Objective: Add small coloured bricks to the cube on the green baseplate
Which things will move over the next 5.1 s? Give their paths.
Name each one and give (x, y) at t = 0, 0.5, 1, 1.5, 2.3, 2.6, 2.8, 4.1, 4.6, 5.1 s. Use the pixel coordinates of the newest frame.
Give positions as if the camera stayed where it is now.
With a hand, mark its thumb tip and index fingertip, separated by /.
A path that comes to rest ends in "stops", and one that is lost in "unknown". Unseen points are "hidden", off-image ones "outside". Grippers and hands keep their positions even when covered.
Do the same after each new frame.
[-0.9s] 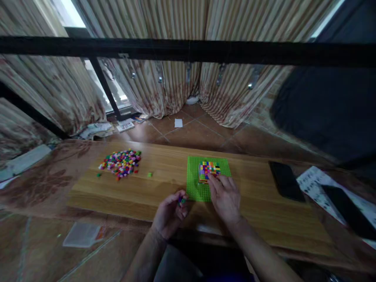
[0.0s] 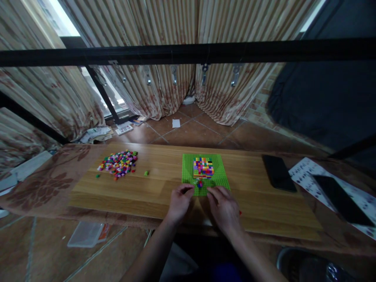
small purple brick: (200, 184) (201, 184) (201, 186) (201, 182) (199, 172) (199, 171) (200, 171) hidden hidden hidden
left hand: (196, 190)/(196, 189) (195, 188)/(196, 187) (202, 180)/(199, 189) (202, 176)/(201, 185) (193, 172)/(196, 173) (196, 173)/(198, 172) (197, 174)/(198, 172) (191, 181)/(191, 183) (193, 196)/(202, 200) (202, 198)/(204, 210)
right hand: (209, 194)/(206, 189) (202, 186)/(202, 184) (202, 190)/(201, 188) (205, 185)/(202, 179) (204, 174)/(201, 169) (204, 174)/(202, 168) (205, 175)/(203, 167) (239, 188)/(235, 182) (239, 211)/(235, 210) (206, 203)/(201, 192)

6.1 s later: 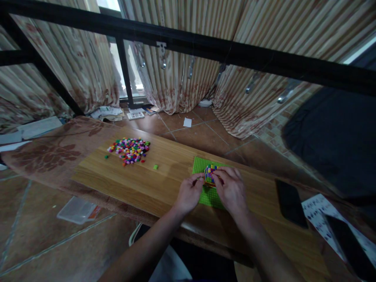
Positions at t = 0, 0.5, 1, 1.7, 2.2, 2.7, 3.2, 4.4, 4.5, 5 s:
small violet brick: hidden hidden hidden hidden hidden hidden (200, 198) (206, 173) (207, 173) hidden
small dark green brick: hidden hidden hidden hidden (188, 199) (192, 215) hidden hidden hidden hidden
left hand: (203, 179)/(208, 176) (210, 181)/(214, 173) (211, 184)/(211, 173) (210, 188)/(211, 173) (192, 184)/(197, 187) (189, 193)/(199, 199) (199, 196)/(201, 203) (204, 179)/(212, 174) (205, 180)/(213, 173) (206, 182)/(211, 173)
right hand: (213, 175)/(212, 175) (218, 175)/(213, 173) (216, 183)/(212, 174) (217, 183)/(213, 174) (210, 194)/(205, 185) (199, 208)/(193, 210) (203, 200)/(203, 193) (210, 173)/(208, 173) (211, 173)/(208, 173) (211, 179)/(209, 174)

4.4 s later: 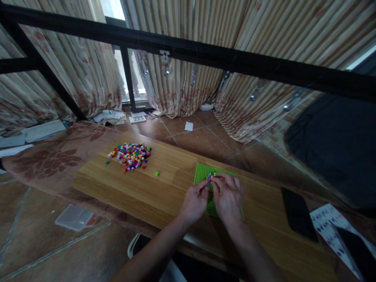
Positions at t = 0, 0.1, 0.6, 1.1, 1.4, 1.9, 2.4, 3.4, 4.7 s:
left hand: (207, 188)/(215, 182) (208, 189)/(216, 182) (209, 191)/(215, 182) (207, 196)/(207, 184) (203, 201)/(205, 203) (209, 193)/(212, 180) (211, 194)/(215, 181) (196, 192)/(210, 201) (210, 192)/(214, 183)
right hand: (214, 182)/(211, 181) (215, 182)/(212, 181) (215, 188)/(212, 182) (219, 193)/(215, 180) (219, 209)/(214, 198) (215, 191)/(213, 181) (216, 189)/(212, 181) (206, 221)/(202, 217) (217, 184)/(214, 183)

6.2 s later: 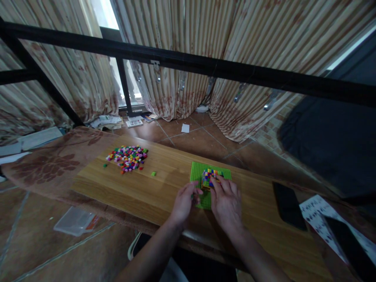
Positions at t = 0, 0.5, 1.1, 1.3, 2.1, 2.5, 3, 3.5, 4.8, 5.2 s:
small dark green brick: hidden (197, 198) (205, 193) (204, 188) hidden hidden hidden hidden hidden hidden
small light pink brick: hidden hidden hidden hidden hidden hidden hidden hidden (211, 202) (216, 196)
small orange brick: hidden hidden hidden hidden hidden hidden hidden hidden (196, 211) (195, 203)
small pink brick: hidden hidden hidden hidden hidden hidden hidden hidden (196, 216) (195, 208)
left hand: (194, 181)/(200, 183) (187, 177)/(206, 183) (207, 192)/(207, 198) (206, 186)/(207, 193) (206, 189)/(209, 179) (205, 193)/(209, 180) (125, 177)/(119, 170) (131, 173)/(132, 172) (203, 203)/(208, 204) (198, 192)/(207, 196)
right hand: (214, 189)/(211, 179) (199, 200)/(195, 194) (207, 196)/(205, 195) (208, 189)/(206, 188) (209, 184)/(207, 179) (209, 189)/(207, 181) (205, 201)/(204, 189) (196, 212)/(194, 203) (214, 199)/(209, 198) (217, 198)/(215, 191)

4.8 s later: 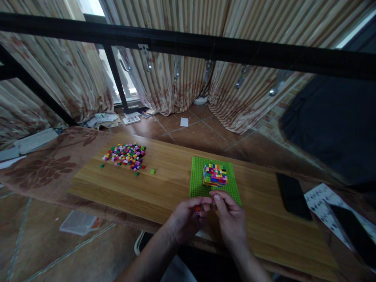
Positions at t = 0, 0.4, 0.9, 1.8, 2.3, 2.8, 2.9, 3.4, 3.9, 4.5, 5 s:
small light pink brick: (213, 199) (218, 193) (210, 196) (208, 178) hidden hidden hidden hidden hidden hidden hidden
small orange brick: (197, 209) (196, 200) hidden hidden hidden hidden hidden (200, 201) (202, 198) (204, 195) (205, 176)
small pink brick: (198, 214) (197, 206) hidden hidden hidden hidden hidden (196, 207) (197, 208) hidden hidden
left hand: (204, 200)/(210, 201) (199, 189)/(208, 193) (213, 192)/(212, 203) (206, 185)/(211, 178) (207, 185)/(212, 177) (208, 188)/(212, 177) (207, 188)/(211, 179) (187, 184)/(202, 190) (191, 188)/(203, 191) (205, 192)/(205, 199) (203, 180)/(208, 176)
right hand: (216, 196)/(210, 195) (219, 195)/(216, 187) (214, 197)/(210, 192) (211, 178)/(208, 177) (213, 183)/(211, 178) (212, 185)/(210, 179) (213, 184)/(209, 178) (210, 202)/(204, 195) (202, 204)/(200, 203) (206, 197)/(203, 193) (209, 178)/(206, 176)

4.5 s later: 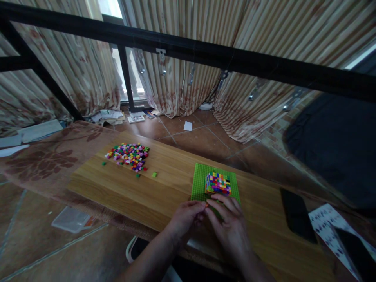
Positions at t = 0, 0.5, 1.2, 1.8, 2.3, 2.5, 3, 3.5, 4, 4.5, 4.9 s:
small orange brick: (207, 205) (208, 185) hidden hidden hidden hidden hidden hidden hidden hidden hidden
small pink brick: hidden hidden hidden (201, 214) (206, 211) (209, 210) (214, 207) (212, 188) hidden hidden hidden
left hand: (209, 203)/(208, 210) (207, 189)/(212, 185) (210, 197)/(214, 185) (194, 190)/(210, 198) (212, 207)/(214, 213) (215, 207)/(214, 211) (217, 204)/(215, 210) (212, 202)/(214, 188) (215, 204)/(217, 189) (180, 196)/(183, 188) (138, 179)/(137, 177)
right hand: (210, 208)/(206, 203) (213, 187)/(210, 185) (214, 194)/(211, 186) (204, 217)/(200, 209) (213, 213)/(208, 206) (213, 213)/(209, 207) (217, 205)/(213, 205) (217, 193)/(212, 187) (219, 196)/(213, 189) (220, 200)/(213, 191) (208, 211)/(205, 201)

